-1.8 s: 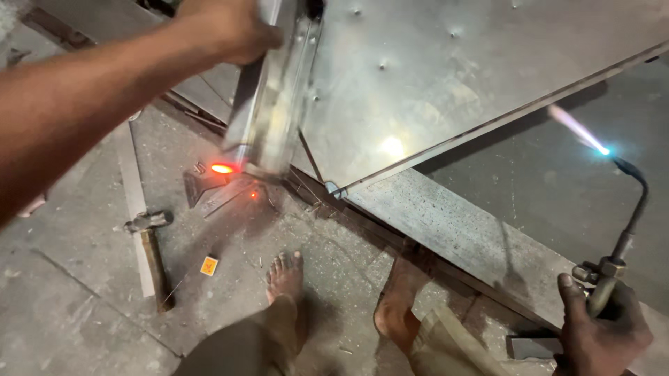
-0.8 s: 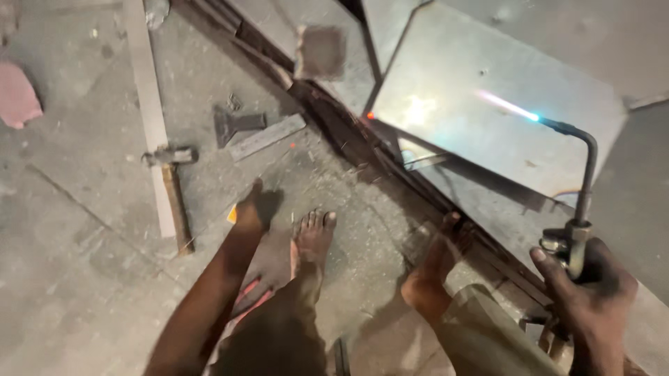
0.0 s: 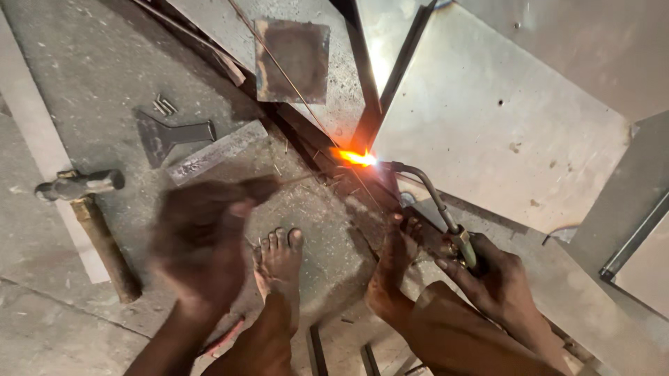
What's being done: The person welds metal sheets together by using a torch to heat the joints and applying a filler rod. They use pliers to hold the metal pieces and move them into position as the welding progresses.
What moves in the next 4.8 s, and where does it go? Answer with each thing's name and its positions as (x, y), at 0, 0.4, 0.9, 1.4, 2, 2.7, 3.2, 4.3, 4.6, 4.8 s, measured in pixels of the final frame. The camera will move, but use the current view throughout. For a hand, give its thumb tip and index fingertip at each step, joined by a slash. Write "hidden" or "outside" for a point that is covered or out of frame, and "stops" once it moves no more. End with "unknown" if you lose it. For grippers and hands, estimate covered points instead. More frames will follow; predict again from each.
gas welding torch: (454, 230) (452, 229) (452, 226) (452, 226) (454, 227) (452, 229) (450, 227) (572, 188) (563, 224) (564, 200)
rectangular sheet metal panel with a hole: (500, 123) (500, 123) (500, 123) (500, 123) (500, 123) (500, 123) (500, 123) (506, 67) (515, 51) (515, 51)
long thin filler rod: (172, 216) (191, 260) (197, 270) (201, 266) (206, 265) (210, 262) (212, 264) (248, 202) (258, 185) (283, 194)
left hand: (239, 201)/(231, 191) (292, 202)/(292, 191) (301, 204)/(301, 192) (300, 204)/(304, 190) (303, 202)/(305, 190) (301, 204)/(301, 193) (302, 203)/(302, 192) (356, 31)/(354, 27) (315, 151)/(314, 139) (332, 156)/(336, 142)
right hand: (446, 264)/(451, 245) (443, 265)/(450, 241) (441, 261)/(450, 237) (440, 261)/(449, 238) (440, 262)/(450, 238) (438, 263)/(449, 240) (439, 262)/(448, 239) (542, 225)/(555, 215) (535, 248)/(546, 229) (532, 225)/(547, 198)

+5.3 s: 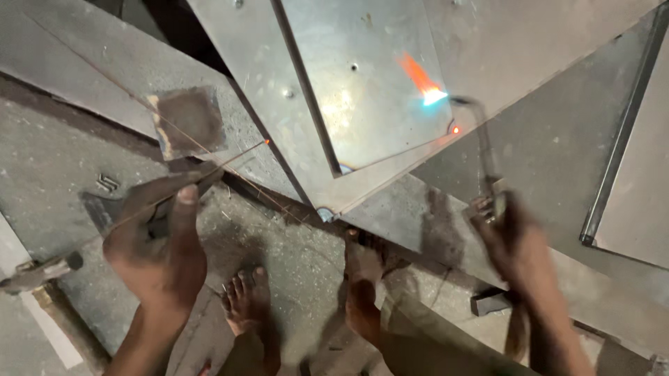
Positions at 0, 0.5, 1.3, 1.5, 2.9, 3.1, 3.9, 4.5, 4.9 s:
gas welding torch: (488, 188) (471, 228) (393, 232) (398, 231) (391, 232) (391, 233) (404, 230) (391, 234) (390, 233)
rectangular sheet metal panel with a hole: (371, 67) (340, 82) (308, 111) stops
long thin filler rod: (117, 225) (124, 255) (134, 299) (139, 309) (131, 302) (132, 302) (123, 296) (116, 280) (121, 279)
left hand: (186, 183)/(190, 174) (236, 206)/(248, 198) (210, 248)/(204, 234) (215, 248)/(208, 235) (215, 237)/(211, 226) (216, 238)/(213, 226) (200, 240)/(192, 230) (174, 236)/(167, 229) (184, 237)/(174, 230)
right hand: (473, 216)/(492, 200) (466, 263)/(476, 246) (392, 271)/(398, 220) (397, 271)/(403, 224) (388, 272)/(393, 216) (389, 273)/(393, 218) (395, 267)/(403, 225) (389, 272)/(392, 219) (388, 271)/(390, 216)

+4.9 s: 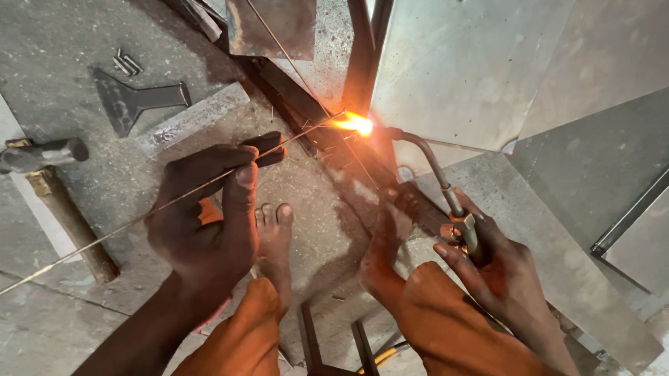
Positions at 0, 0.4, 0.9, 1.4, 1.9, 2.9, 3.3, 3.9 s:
long thin filler rod: (167, 204) (167, 200) (181, 209) (186, 209) (184, 206) (167, 179) (166, 178) (161, 179)
left hand: (247, 166)/(237, 155) (253, 163)/(247, 149) (260, 173)/(252, 157) (276, 173)/(274, 159) (273, 172)/(267, 157) (227, 153)/(221, 143) stops
right hand: (443, 250)/(463, 193) (442, 249)/(462, 193) (446, 258)/(463, 202) (442, 253)/(463, 193) (440, 251)/(459, 194) (440, 251)/(458, 196) (442, 249)/(462, 194) (444, 253)/(459, 207)

